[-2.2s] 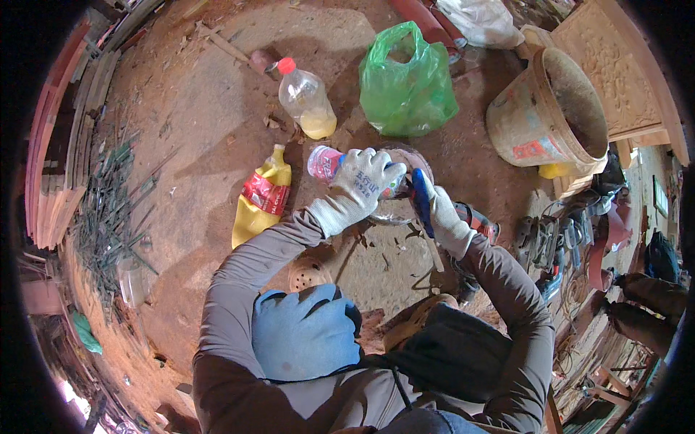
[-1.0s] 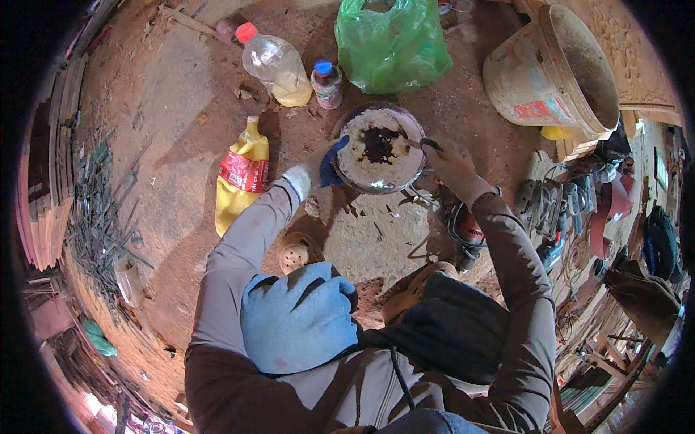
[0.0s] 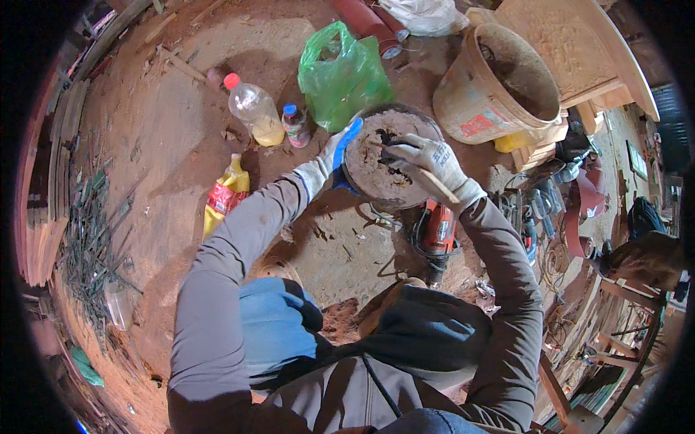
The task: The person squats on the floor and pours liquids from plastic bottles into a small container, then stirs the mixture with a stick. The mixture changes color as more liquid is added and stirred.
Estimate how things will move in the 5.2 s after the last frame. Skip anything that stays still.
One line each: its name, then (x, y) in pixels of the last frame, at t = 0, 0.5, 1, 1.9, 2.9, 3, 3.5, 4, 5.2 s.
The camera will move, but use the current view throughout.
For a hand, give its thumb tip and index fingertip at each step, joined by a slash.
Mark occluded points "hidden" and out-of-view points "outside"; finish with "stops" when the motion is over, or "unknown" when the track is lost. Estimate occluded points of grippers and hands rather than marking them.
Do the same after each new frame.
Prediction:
round metal mixing bowl: (391, 156) (413, 182) (407, 166) (414, 165) (422, 171) (418, 170) (425, 177) (416, 175) (406, 164)
wooden stirring stick: (426, 176) (475, 162) (478, 214) (466, 183) (467, 193) (437, 201) (478, 173) (459, 225) (469, 241)
left hand: (363, 122)/(376, 122) (371, 167)/(386, 162) (360, 166)/(378, 158) (357, 173)/(382, 161) (366, 177)/(382, 167) (369, 178)/(383, 164) (370, 188)/(386, 175) (363, 178)/(383, 167) (354, 183)/(367, 170)
right hand: (407, 168)/(391, 149) (463, 165)/(457, 154) (459, 206)/(456, 199) (447, 182)/(446, 172) (441, 183)/(440, 172) (425, 197)/(423, 185) (460, 172)/(458, 159) (442, 225)/(437, 212) (435, 222)/(432, 214)

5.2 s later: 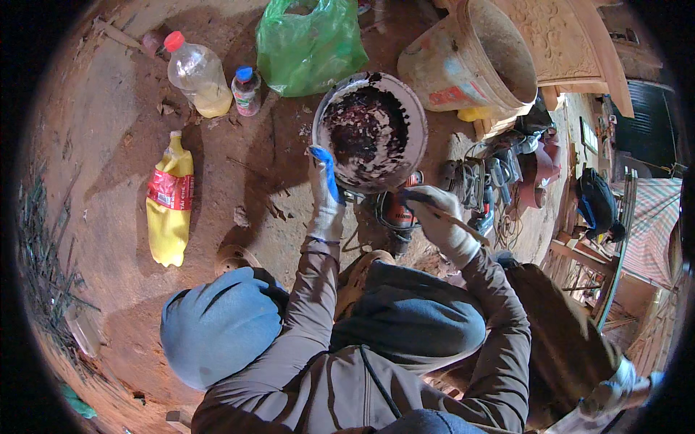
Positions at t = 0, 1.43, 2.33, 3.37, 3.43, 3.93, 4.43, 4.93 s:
round metal mixing bowl: (369, 132) (398, 152) (400, 149) (388, 146) (399, 148) (392, 146) (393, 157) (390, 185)
wooden stirring stick: (443, 216) (446, 178) (421, 193) (451, 195) (450, 173) (424, 217) (440, 189) (468, 138)
left hand: (312, 156)/(322, 139) (339, 156)/(352, 138) (333, 147)/(357, 127) (332, 148)/(352, 138) (342, 150)/(360, 141) (330, 150)/(357, 136) (339, 150)/(357, 139) (345, 150)/(348, 145)
right hand: (410, 200)/(406, 191) (421, 169)/(413, 155) (403, 181)/(396, 165) (432, 190)/(427, 177) (432, 170)/(427, 156) (410, 197)/(406, 186) (416, 188)/(412, 176) (457, 137)/(453, 130)

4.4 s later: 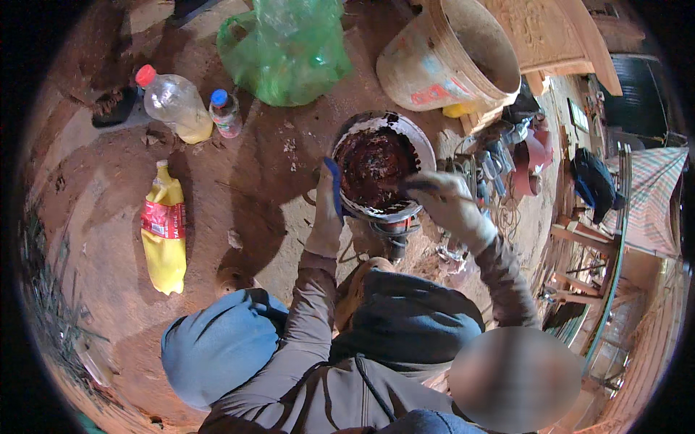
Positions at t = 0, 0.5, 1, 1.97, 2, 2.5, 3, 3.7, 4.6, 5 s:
round metal mixing bowl: (382, 166) (382, 194) (380, 172) (384, 167) (387, 168) (388, 162) (375, 161) (379, 163) (377, 164) (389, 171)
wooden stirring stick: (432, 195) (458, 138) (416, 196) (400, 225) (404, 209) (421, 212) (435, 217) (439, 188) (444, 206) (431, 190)
left hand: (327, 164)/(345, 150) (333, 164)/(337, 158) (319, 160)/(332, 153) (326, 171)/(336, 149) (330, 171)/(339, 148) (320, 169)/(341, 147) (326, 172)/(331, 144) (330, 177)/(337, 161) (330, 174)/(332, 155) (337, 178)/(337, 162)
right hand: (408, 197)/(402, 185) (447, 138)/(442, 132) (398, 193)/(394, 185) (388, 205)/(376, 193) (393, 193)/(382, 179) (398, 197)/(399, 182) (416, 206)/(413, 190) (417, 183)/(416, 174) (417, 192)/(416, 180) (404, 184)/(403, 173)

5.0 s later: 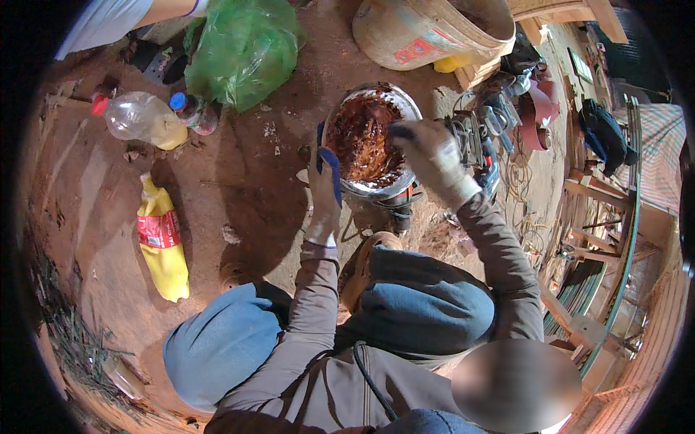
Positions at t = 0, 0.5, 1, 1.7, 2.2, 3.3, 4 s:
round metal mixing bowl: (372, 140) (364, 126) (368, 127) (363, 127) (363, 130) (403, 102) hidden
wooden stirring stick: (421, 155) (451, 132) (444, 141) (396, 190) (419, 163) (520, 151) hidden
left hand: (315, 157)/(316, 139) (314, 146)/(300, 122) (302, 159)/(311, 137) (294, 152)/(318, 127) (296, 159)/(313, 134) (330, 100)/(338, 82) unknown
right hand: (389, 153)/(387, 140) (430, 130)/(426, 116) (412, 138)/(409, 123) (386, 181)/(384, 165) (391, 158)/(387, 144) (499, 144)/(498, 130) unknown

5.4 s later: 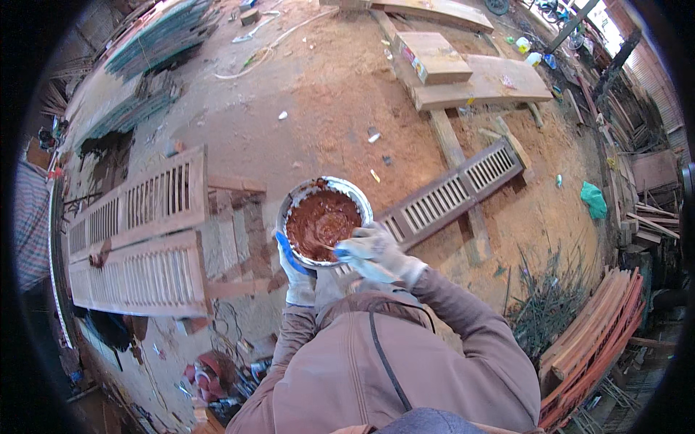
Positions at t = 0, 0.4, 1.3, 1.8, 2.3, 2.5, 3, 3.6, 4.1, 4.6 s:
round metal mixing bowl: (325, 221) (268, 140) (197, 70) (148, 81) (126, 87) (112, 95) (91, 115) (74, 134) (64, 145) (54, 164)
wooden stirring stick: (356, 257) (286, 140) (201, 54) (157, 59) (120, 74) (117, 75) (90, 102) (75, 117) (64, 137) (55, 151)
left hand: (276, 234)/(291, 218) (239, 151)/(248, 144) (180, 89)/(187, 85) (136, 98)/(141, 95) (115, 104)/(119, 103) (103, 109)/(107, 107) (83, 127)/(87, 126) (69, 145)/(71, 143) (60, 157)/(62, 154) (51, 172)/(53, 171)
right hand: (349, 249)/(343, 239) (288, 144)/(283, 138) (202, 54)/(199, 55) (156, 62)/(153, 63) (120, 78)/(119, 78) (115, 81)/(114, 82) (89, 106)/(88, 107) (75, 121)/(74, 122) (63, 139)/(63, 140) (55, 154)/(55, 156)

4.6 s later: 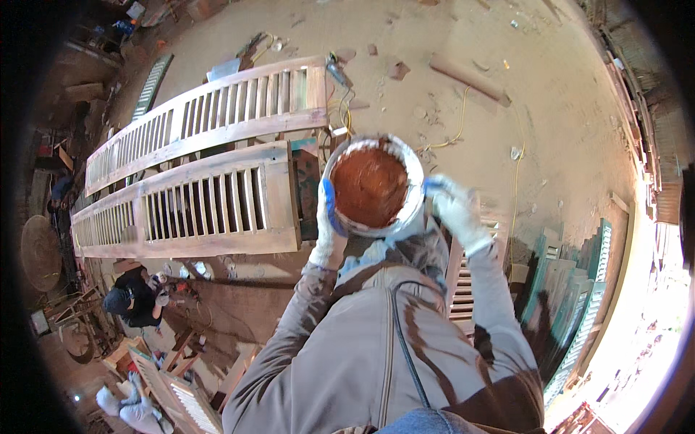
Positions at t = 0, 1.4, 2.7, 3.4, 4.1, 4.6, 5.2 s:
round metal mixing bowl: (372, 186) outside outside outside outside outside outside
wooden stirring stick: (443, 196) outside outside outside outside outside outside
left hand: (325, 184)/(340, 168) outside outside outside outside outside outside
right hand: (425, 194)/(419, 185) outside outside outside outside stops

